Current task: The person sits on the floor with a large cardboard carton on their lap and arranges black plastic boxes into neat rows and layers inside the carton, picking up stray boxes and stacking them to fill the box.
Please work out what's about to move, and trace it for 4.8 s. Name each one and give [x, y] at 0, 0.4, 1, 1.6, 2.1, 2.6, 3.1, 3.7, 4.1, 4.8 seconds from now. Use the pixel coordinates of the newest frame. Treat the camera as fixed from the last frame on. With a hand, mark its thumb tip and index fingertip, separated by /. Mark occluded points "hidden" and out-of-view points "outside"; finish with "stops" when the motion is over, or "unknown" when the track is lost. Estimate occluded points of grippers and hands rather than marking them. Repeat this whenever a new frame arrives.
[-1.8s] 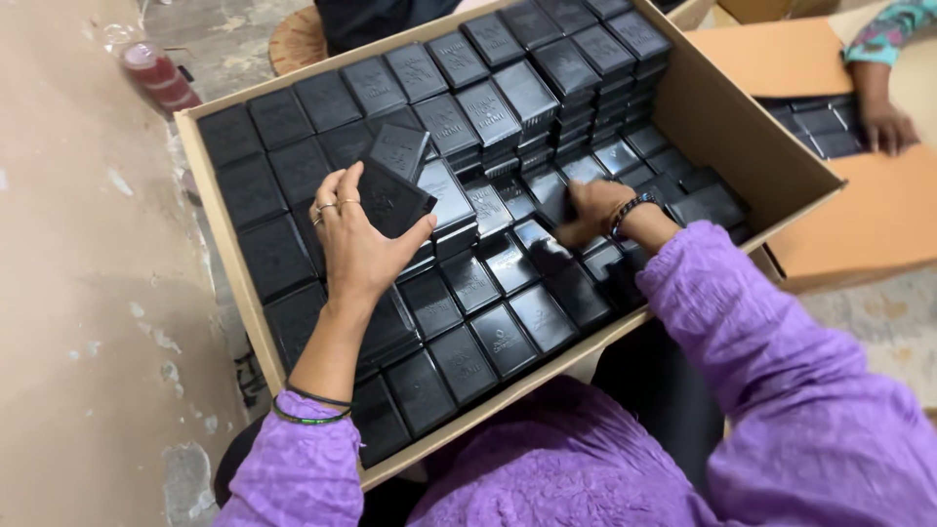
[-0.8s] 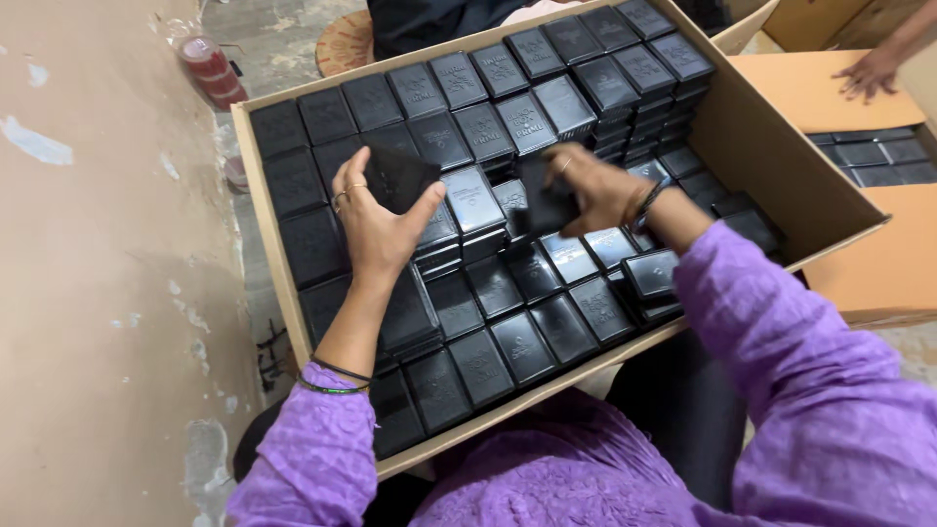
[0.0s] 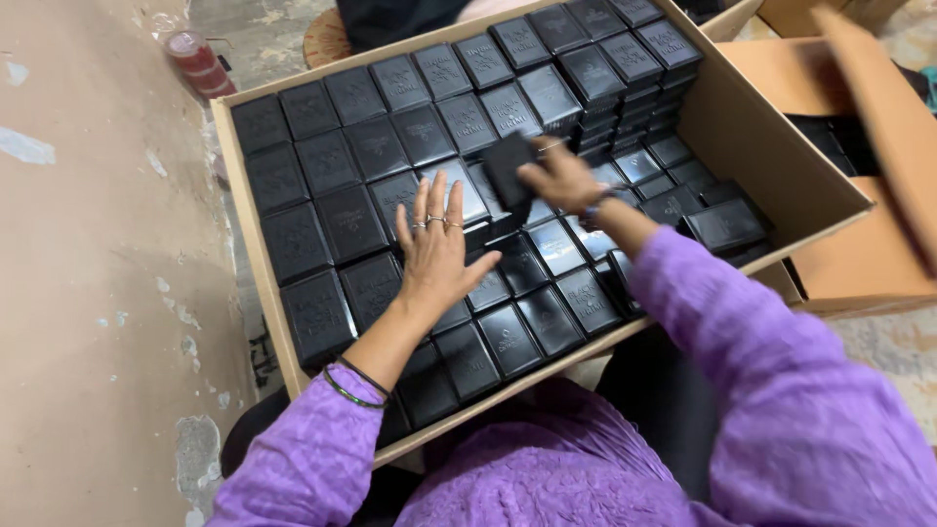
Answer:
black plastic box: [627, 272] [627, 272] [627, 272] [647, 284] [621, 207] [603, 181] [544, 181] [546, 183] hidden hidden
black plastic box: [671, 208] [671, 208] [658, 199] [578, 239] [578, 239] hidden hidden hidden hidden hidden
black plastic box: hidden hidden hidden [517, 289] [522, 286] [567, 310] [567, 310] [604, 194] [550, 181] [550, 181]
black plastic box: hidden hidden hidden hidden hidden [510, 334] [503, 349] [507, 344] [527, 309] [542, 310]
black plastic box: [725, 224] [725, 224] [725, 224] [725, 224] [725, 224] [725, 224] [725, 224] hidden hidden [722, 199]
left hand: [499, 258]/[454, 182] [508, 262]/[501, 220] [536, 310]/[540, 289] [540, 346]/[545, 329] [530, 315]/[527, 294] [526, 329]/[527, 305] [519, 336]/[519, 309] [507, 393]/[519, 304] [539, 350]/[513, 248] [564, 332]/[530, 257]
right hand: [518, 168]/[530, 137] [643, 202]/[650, 170] [659, 241]/[666, 186] [663, 299]/[636, 262] [615, 218]/[619, 193] [591, 187]/[587, 200] [541, 176]/[558, 176] [594, 226]/[620, 203] [657, 191]/[665, 156] [678, 184]/[713, 142]

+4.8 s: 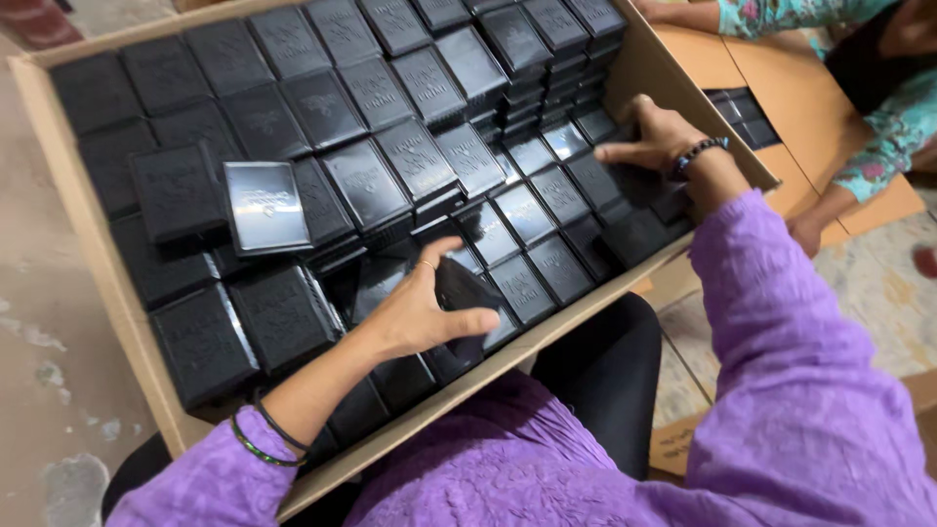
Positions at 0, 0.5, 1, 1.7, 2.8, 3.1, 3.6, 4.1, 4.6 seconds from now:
black plastic box: [466, 300] [462, 287] [460, 284] [388, 299] hidden hidden hidden hidden hidden
black plastic box: [638, 176] [469, 146] [461, 137] stops
black plastic box: hidden [656, 190] [656, 190] [656, 190] [572, 116] [504, 143] [510, 138] [510, 138] hidden
left hand: [488, 324]/[452, 242] [456, 264]/[431, 252] [455, 246]/[432, 225] [321, 188]/[258, 176] [359, 201]/[350, 172] [345, 193]/[329, 170] [417, 254]/[407, 224] [409, 251]/[399, 223] [404, 249]/[397, 224]
right hand: [598, 158]/[630, 114] [472, 144]/[501, 87] [482, 219]/[486, 164] [427, 306]/[361, 262] [566, 99]/[565, 85] [488, 140]/[522, 127] [632, 213]/[663, 169] [634, 210]/[643, 149] [631, 265]/[622, 210]

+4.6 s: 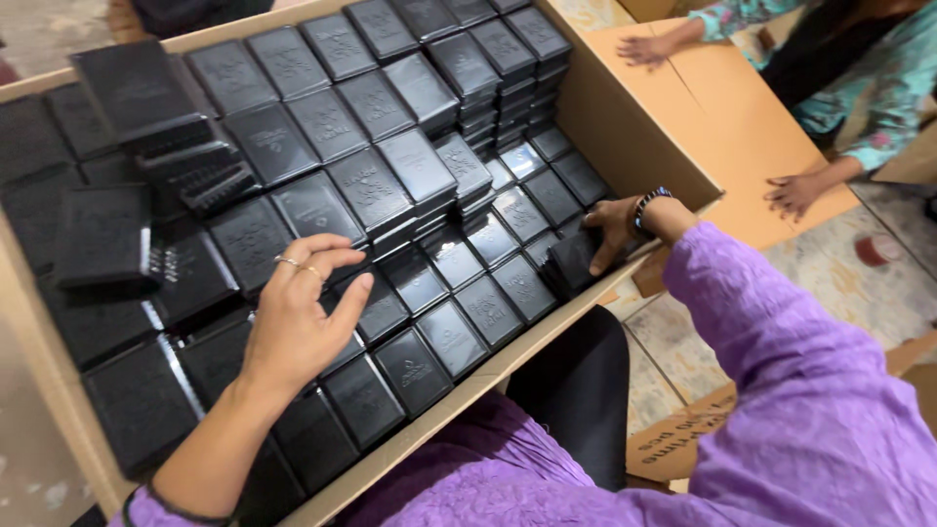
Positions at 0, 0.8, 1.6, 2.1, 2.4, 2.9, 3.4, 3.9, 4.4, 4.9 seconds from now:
black plastic box: [105, 234] [105, 234] [105, 234] [88, 219] [71, 191] [154, 310] [334, 416] [402, 312] [388, 297] [400, 266]
black plastic box: [577, 259] [460, 140] hidden hidden hidden hidden hidden hidden hidden hidden
stack of black plastic boxes: [158, 124] [158, 124] [158, 124] [158, 124] [155, 106] [169, 114] [579, 121] [505, 147] [499, 135] [499, 135]
left hand: [365, 280]/[357, 256] [363, 281]/[355, 258] [313, 254]/[300, 237] [197, 200]/[58, 184] [143, 187]/[9, 188] [167, 285]/[191, 253] [344, 463]/[313, 373] [429, 339]/[395, 291] [407, 279]/[387, 268] [386, 257]/[371, 240]
right hand: [598, 275]/[585, 222] [448, 139]/[480, 133] [464, 185]/[450, 134] [380, 125]/[401, 86] [174, 175]/[147, 56] [214, 170]/[199, 62] [556, 162]/[600, 89] [504, 214]/[501, 122] [503, 156]/[535, 104] [474, 190]/[473, 164]

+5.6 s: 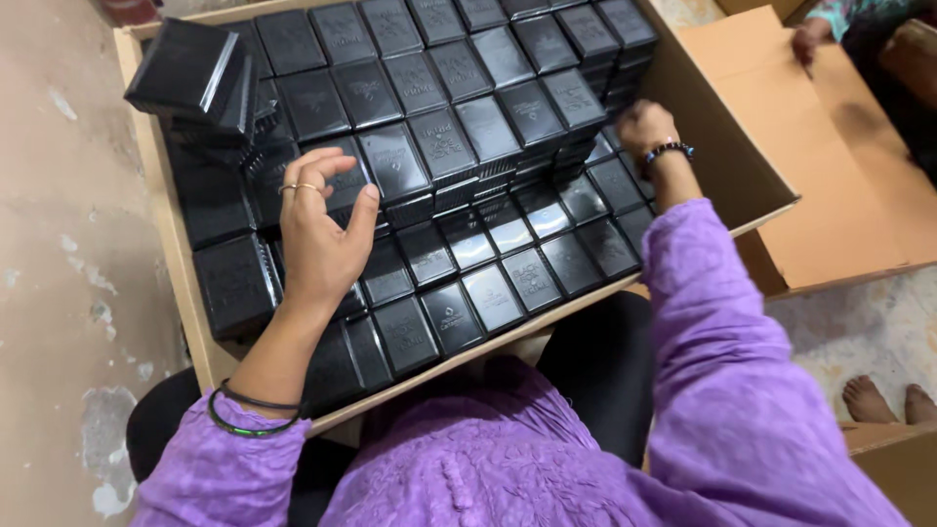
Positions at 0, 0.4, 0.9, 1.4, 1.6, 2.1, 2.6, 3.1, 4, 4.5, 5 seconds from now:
stack of black plastic boxes: [202, 88] [202, 88] [202, 88] [202, 88] [202, 88] [218, 88] [257, 127] [625, 363] [719, 257] [601, 119] [606, 109]
black plastic box: hidden [336, 354] [324, 349] [299, 303] [306, 262] stops
left hand: [372, 191]/[349, 165] [272, 179]/[248, 159] [183, 275]/[166, 261] [114, 287]/[100, 278] [121, 215]/[111, 204] [218, 5]/[212, 39] [275, 172]/[197, 97] [628, 444]/[575, 310] [642, 409]/[594, 259] [535, 319]/[522, 271] [539, 311]/[522, 268]
right hand: [602, 120]/[608, 124] [582, 216]/[577, 213] [358, 397]/[306, 419] [316, 328]/[325, 241] [288, 256]/[336, 184] [243, 37]/[275, 95] [293, 210]/[331, 92] [601, 452]/[657, 340] [699, 344]/[734, 239] [600, 108]/[603, 132] [592, 74]/[630, 81]

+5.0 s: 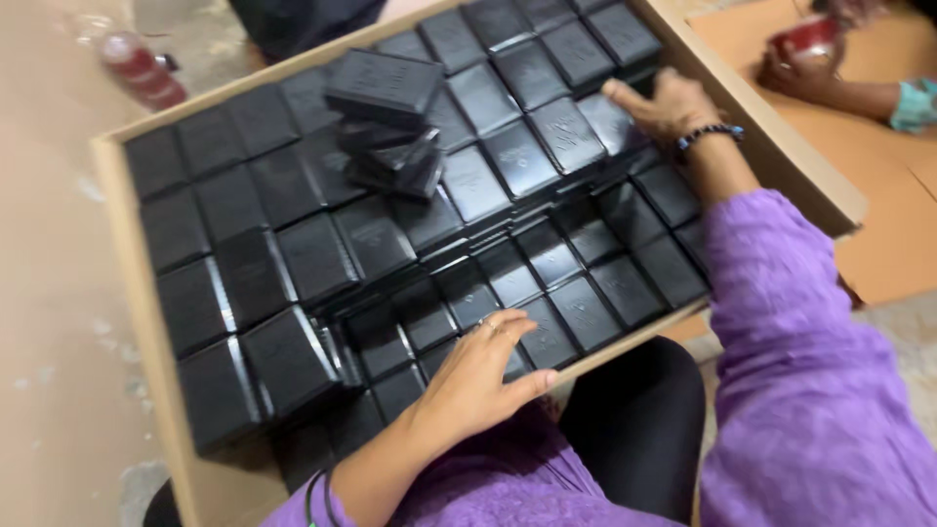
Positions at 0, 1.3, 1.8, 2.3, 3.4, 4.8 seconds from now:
stack of black plastic boxes: [615, 124] [616, 99] hidden hidden hidden hidden
stack of black plastic boxes: [388, 120] [388, 120] [398, 130] [573, 212] [798, 150] [646, 110]
left hand: [547, 379]/[527, 326] [518, 305]/[492, 265] [352, 79]/[407, 102] [601, 262]/[540, 169] [673, 382]/[589, 254] [549, 431]/[535, 374]
right hand: [593, 90]/[640, 87] [655, 45]/[645, 88] [355, 69]/[393, 93] [565, 285]/[616, 137] [822, 186]/[771, 134] [526, 83]/[567, 35]

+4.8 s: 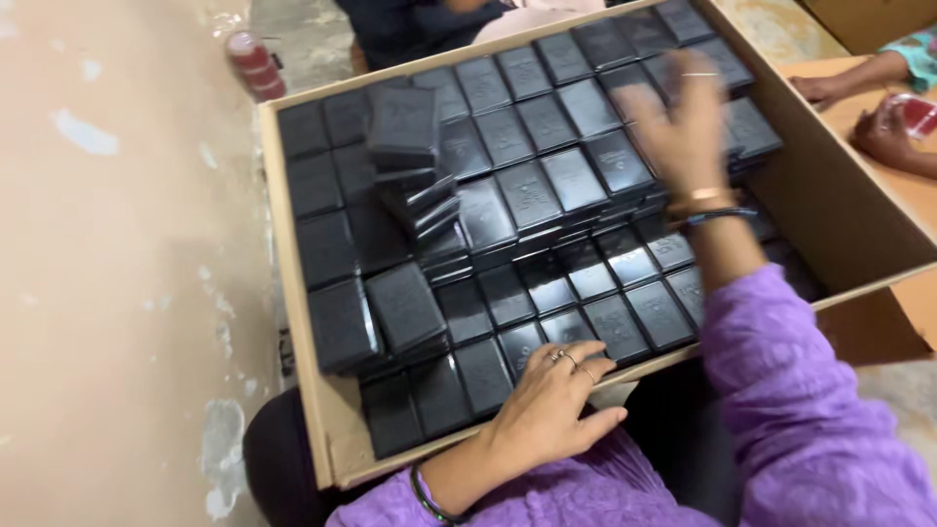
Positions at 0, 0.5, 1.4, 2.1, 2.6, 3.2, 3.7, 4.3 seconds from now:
stack of black plastic boxes: [413, 158] [419, 139] [409, 168] [713, 295] [741, 465] [503, 306] [469, 294] [466, 290]
left hand: [622, 416]/[611, 362] [600, 409]/[594, 371] [374, 209]/[372, 217] [721, 377]/[601, 244] outside/[718, 402] [440, 393]/[417, 368] [467, 394]/[443, 366] [346, 90]/[395, 119]
right hand: [630, 100]/[672, 62] [442, 120]/[470, 76] [539, 92]/[539, 122] [690, 357]/[742, 267] [682, 504]/[713, 432] [492, 306]/[497, 284] [476, 288]/[511, 286] [376, 75]/[383, 121]

